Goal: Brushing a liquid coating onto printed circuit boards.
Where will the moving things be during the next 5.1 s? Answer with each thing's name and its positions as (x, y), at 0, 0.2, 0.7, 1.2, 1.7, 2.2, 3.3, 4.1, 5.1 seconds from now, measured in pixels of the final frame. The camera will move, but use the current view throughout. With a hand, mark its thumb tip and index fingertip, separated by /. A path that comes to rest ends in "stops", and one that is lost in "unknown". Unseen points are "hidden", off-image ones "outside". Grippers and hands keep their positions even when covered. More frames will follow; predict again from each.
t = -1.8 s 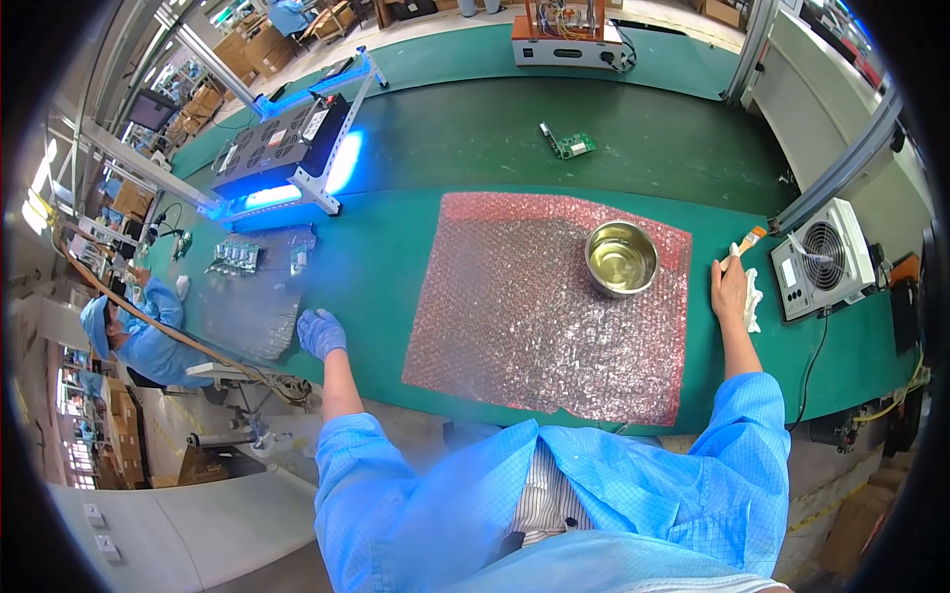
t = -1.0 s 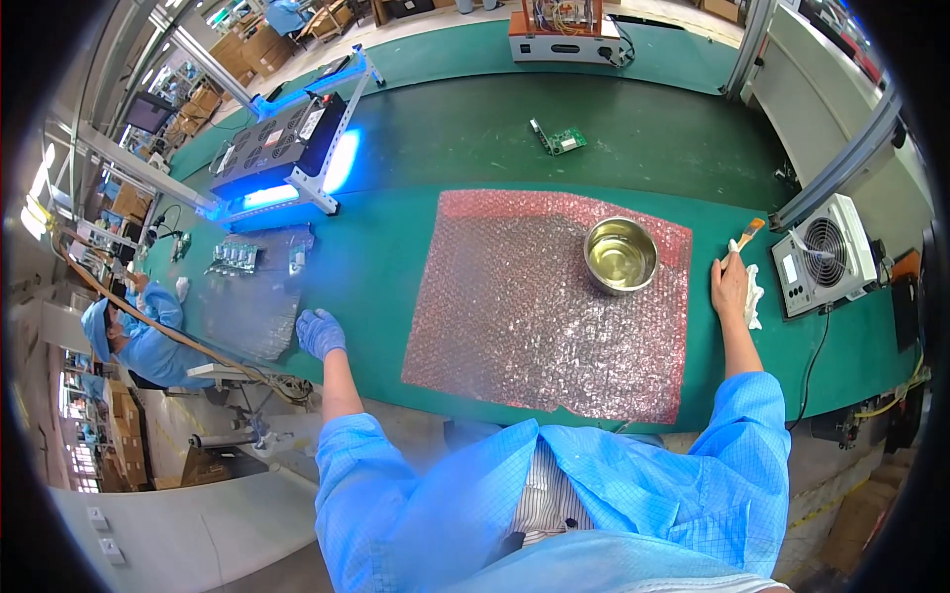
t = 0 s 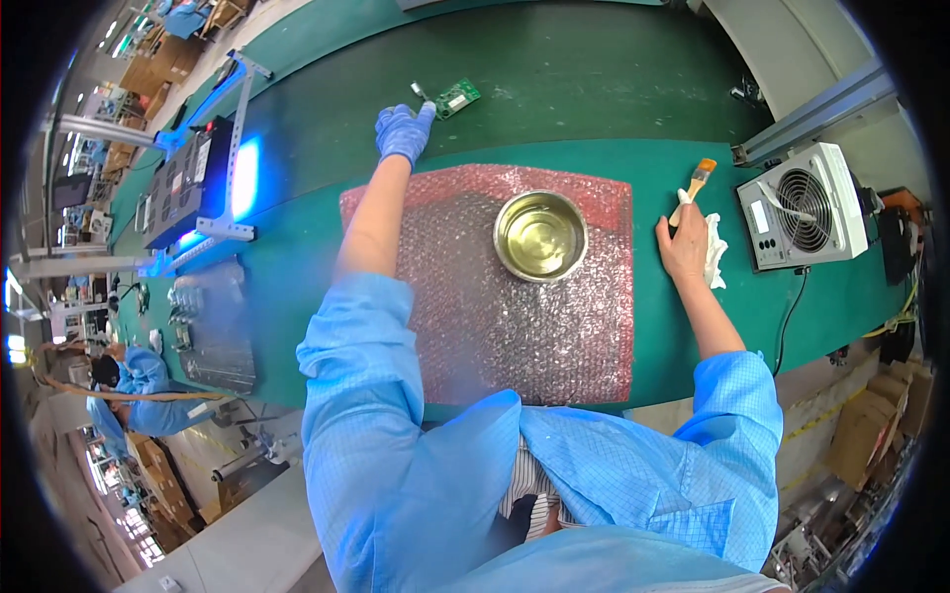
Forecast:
wooden-handled brush with orange bristles: (693, 190) (695, 195) (661, 217) (588, 236) (591, 247) (624, 240) (547, 268) (518, 286) (537, 256)
green L-shaped circuit board: (451, 99) (461, 91) (401, 154) (394, 284) (397, 307) (406, 310) (461, 337) (444, 331) (437, 336)
left hand: (432, 108)/(410, 117) (434, 100)/(418, 108) (370, 166)/(377, 162) (390, 257)/(395, 257) (407, 259)/(413, 254) (415, 239)/(426, 235) (479, 249)/(497, 232) (468, 240)/(474, 224) (457, 247)/(463, 226)
right hand: (666, 221)/(683, 195) (668, 226)/(685, 200) (649, 238)/(655, 232) (609, 232)/(601, 228) (606, 235)/(599, 233) (646, 227)/(635, 226) (564, 273)/(557, 256) (534, 291)/(529, 276) (562, 262)/(553, 247)

